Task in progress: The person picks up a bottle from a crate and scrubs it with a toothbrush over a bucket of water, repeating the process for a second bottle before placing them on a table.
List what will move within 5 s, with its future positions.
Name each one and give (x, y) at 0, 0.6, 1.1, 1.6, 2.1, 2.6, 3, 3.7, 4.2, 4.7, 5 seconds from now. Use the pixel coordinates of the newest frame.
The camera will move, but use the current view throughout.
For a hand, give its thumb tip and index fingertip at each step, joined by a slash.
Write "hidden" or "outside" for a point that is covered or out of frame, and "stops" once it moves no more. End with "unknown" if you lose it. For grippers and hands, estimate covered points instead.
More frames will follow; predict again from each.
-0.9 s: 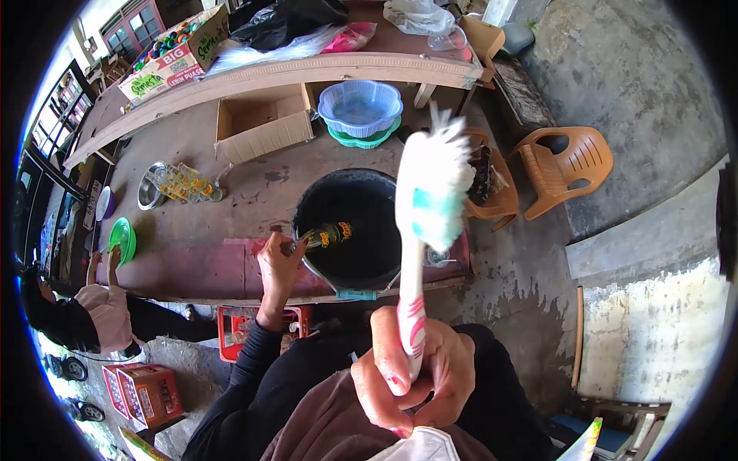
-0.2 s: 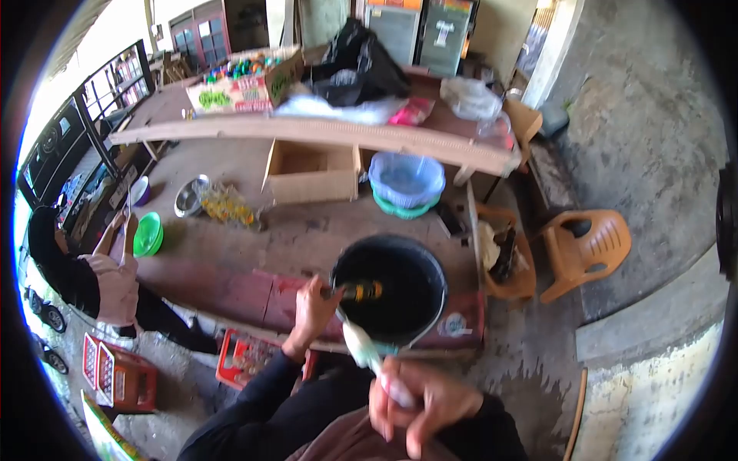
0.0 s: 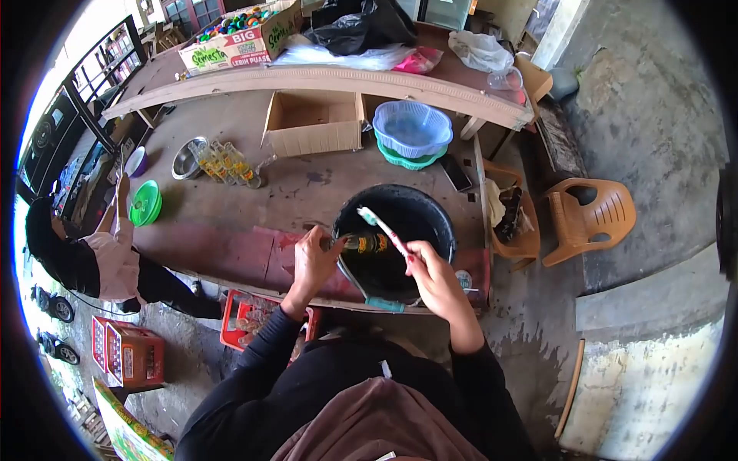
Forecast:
pink and white toothbrush: (392, 236) (376, 256) (390, 245) (375, 244) (397, 234) (389, 245) (379, 246) (373, 245) (401, 248) (433, 233) (436, 235)
glass bottle with yellow label: (361, 243) (356, 242) (354, 238) (361, 237) (350, 241) (353, 245) (355, 238) (354, 241) (369, 248) (397, 244) (401, 248)
left hand: (342, 238)/(326, 239) (347, 242)/(333, 235) (342, 247)/(335, 238) (341, 249)/(337, 240) (331, 250)/(319, 248) (339, 248)/(325, 244) (345, 240)/(328, 240) (340, 224)/(324, 231) (367, 221)/(355, 213) (405, 234)/(397, 219) (410, 244)/(404, 227)
right hand: (409, 256)/(407, 250) (391, 264)/(388, 257) (398, 253)/(396, 247) (390, 253)/(388, 245) (406, 240)/(404, 235) (400, 252)/(398, 249) (393, 257)/(392, 253) (384, 259)/(385, 252) (414, 255)/(411, 249) (452, 237)/(452, 233) (441, 233)/(440, 228)

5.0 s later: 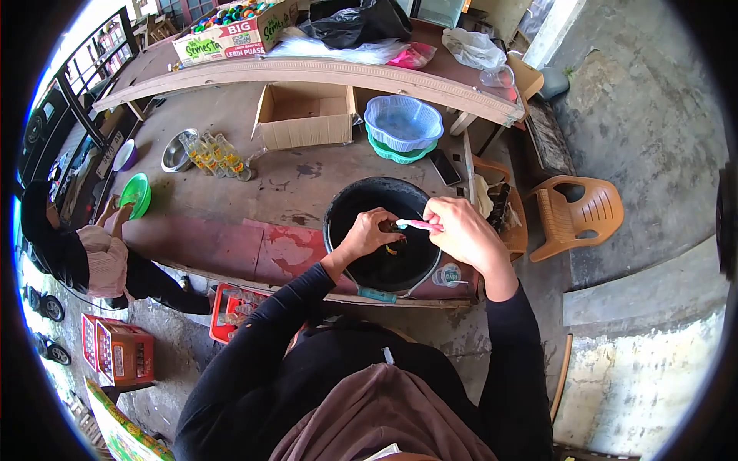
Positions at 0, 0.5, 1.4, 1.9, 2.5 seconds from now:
pink and white toothbrush: (429, 226) (418, 222) (399, 213) (392, 214) (404, 215)
right hand: (434, 224)/(433, 219) (423, 218)/(427, 213) (397, 189)/(403, 201) (387, 199)/(394, 203) (414, 192)/(411, 199)

